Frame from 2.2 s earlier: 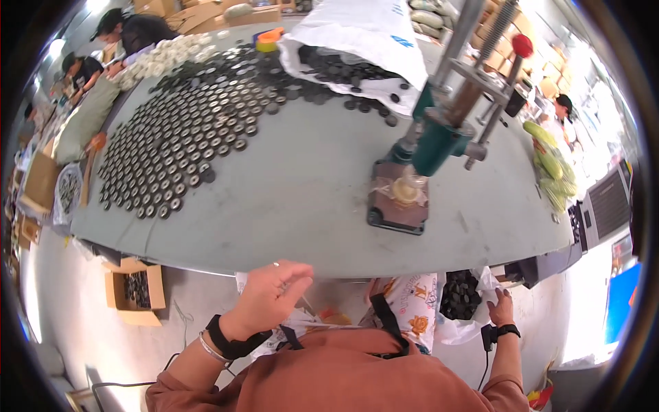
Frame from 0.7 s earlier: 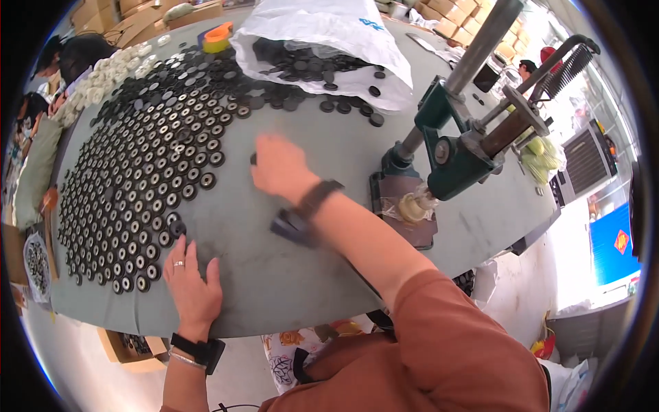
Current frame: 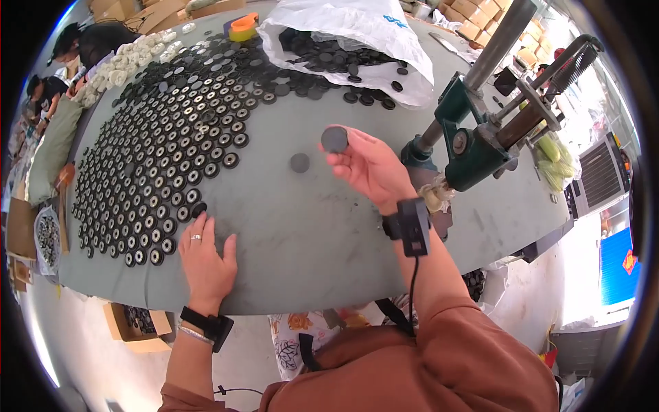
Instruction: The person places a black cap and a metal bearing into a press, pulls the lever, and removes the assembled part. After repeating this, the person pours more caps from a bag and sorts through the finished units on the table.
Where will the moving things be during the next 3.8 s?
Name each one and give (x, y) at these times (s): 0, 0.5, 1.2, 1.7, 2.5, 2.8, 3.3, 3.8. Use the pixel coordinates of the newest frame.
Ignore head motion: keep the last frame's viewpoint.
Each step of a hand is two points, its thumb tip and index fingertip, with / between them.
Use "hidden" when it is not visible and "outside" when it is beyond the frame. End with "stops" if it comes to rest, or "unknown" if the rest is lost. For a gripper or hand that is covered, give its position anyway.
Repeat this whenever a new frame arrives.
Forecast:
black plastic wheel: (300, 162) (300, 162) (300, 162) (300, 162) (300, 162) (300, 162) (292, 158) (354, 180)
black plastic wheel: (335, 139) (360, 195) (312, 237) (354, 276) (372, 267) (416, 267) hidden hidden
left hand: (230, 240)/(210, 220) (230, 237)/(210, 219) (321, 248)/(308, 220) (349, 284)/(358, 254) (354, 276)/(361, 254) (394, 272)/(397, 257) (299, 169)/(279, 149) (349, 197)/(349, 162)
right hand: (350, 135)/(329, 129) (374, 208)/(362, 165) (355, 212)/(348, 206) (361, 285)/(346, 264) (380, 273)/(375, 257) (425, 275)/(426, 266) (484, 293)/(485, 293) (488, 282)/(492, 280)

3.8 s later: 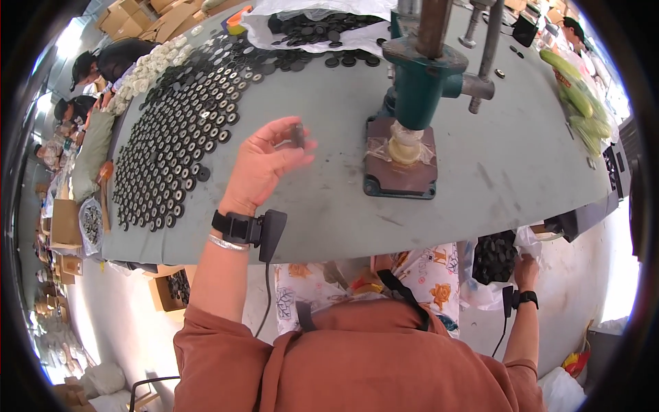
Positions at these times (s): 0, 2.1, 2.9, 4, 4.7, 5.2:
black plastic wheel: (298, 135) (401, 147) (385, 142) hidden hidden hidden
black plastic wheel: (203, 174) (203, 174) (203, 174) (200, 177) (224, 176) (216, 177)
press lever with red knob: (492, 36) (502, 160) (494, 36) (499, 7) stops
left hand: (302, 153)/(303, 121) (387, 167)/(376, 138) (405, 152)/(380, 136) (211, 184)/(198, 170) (240, 192)/(226, 177) (234, 214)/(222, 180)
right hand: (517, 258)/(522, 257) (487, 250)/(512, 255) unknown

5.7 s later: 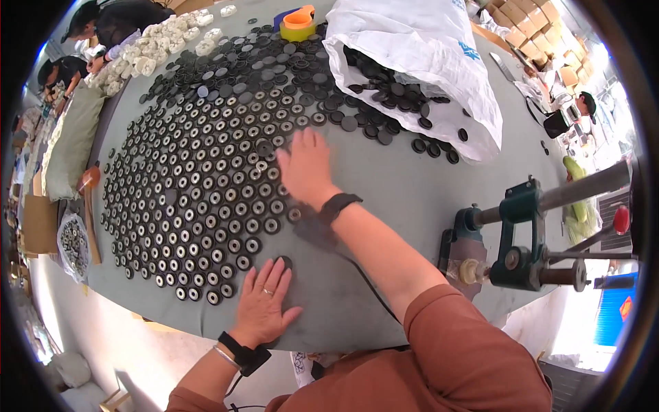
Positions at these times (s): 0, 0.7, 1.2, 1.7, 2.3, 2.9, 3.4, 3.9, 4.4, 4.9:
white woven sack of caps: (412, 67) (412, 67) (412, 67) (412, 67) (410, 45) (419, 56) (412, 70) (411, 74) (428, 92) (428, 92)
bunch of black plastic caps: hidden hidden hidden hidden hidden hidden hidden (392, 124) (395, 156) (397, 199)
left hand: (298, 313)/(288, 272) (295, 317)/(286, 278) (305, 323)/(293, 287) (307, 324)/(297, 288) (320, 254)/(328, 222) (384, 71)/(379, 58) (375, 61)/(371, 52) (396, 77)/(391, 69) (403, 131)/(397, 111) (367, 270)/(380, 229)
right hand: (283, 154)/(302, 136) (406, 164)/(453, 148) (328, 135)/(376, 107) (287, 78)/(332, 65) (440, 73)/(438, 66) (447, 70)/(448, 69) (432, 74)/(435, 71) (419, 96)/(421, 91) (410, 134)/(411, 123) (393, 252)/(395, 204)

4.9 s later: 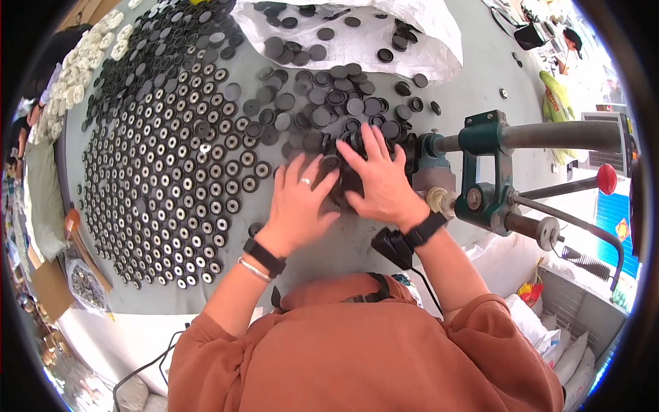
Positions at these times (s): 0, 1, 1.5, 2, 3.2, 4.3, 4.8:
bunch of black plastic caps: (345, 139) (339, 166) (333, 157) stops
black plastic wheel: (140, 205) (140, 205) (140, 205) (140, 205) (140, 205) (140, 205) (145, 192)
left hand: (331, 215)/(334, 173) (333, 242)/(304, 211) (303, 272)/(292, 251) (323, 307)/(321, 302) (310, 231)/(309, 222) (283, 284)/(286, 273) (149, 203)/(141, 189)
right hand: (353, 192)/(344, 145) (312, 131)/(307, 101) (333, 254)/(327, 240) (325, 274)/(322, 271) (340, 269)/(328, 265) (317, 260)/(316, 259) (308, 262)/(308, 259)

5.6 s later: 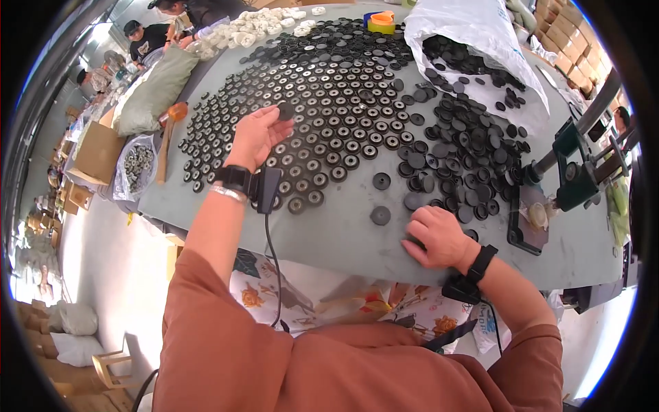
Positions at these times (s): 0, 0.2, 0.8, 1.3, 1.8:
black plastic wheel: (285, 110) (324, 175) (373, 222) (371, 222) (355, 214)
black plastic cap: (366, 95) (366, 95) (366, 95) (363, 103) (348, 111)
left hand: (274, 109)/(278, 108) (314, 172)/(322, 164) (364, 221)/(377, 210) (369, 225)/(376, 213) (353, 201)/(363, 201)
right hand: (407, 245)/(413, 237) (377, 238)/(375, 227) (370, 93)/(360, 85) (361, 111)/(364, 104) (342, 116)/(350, 120)

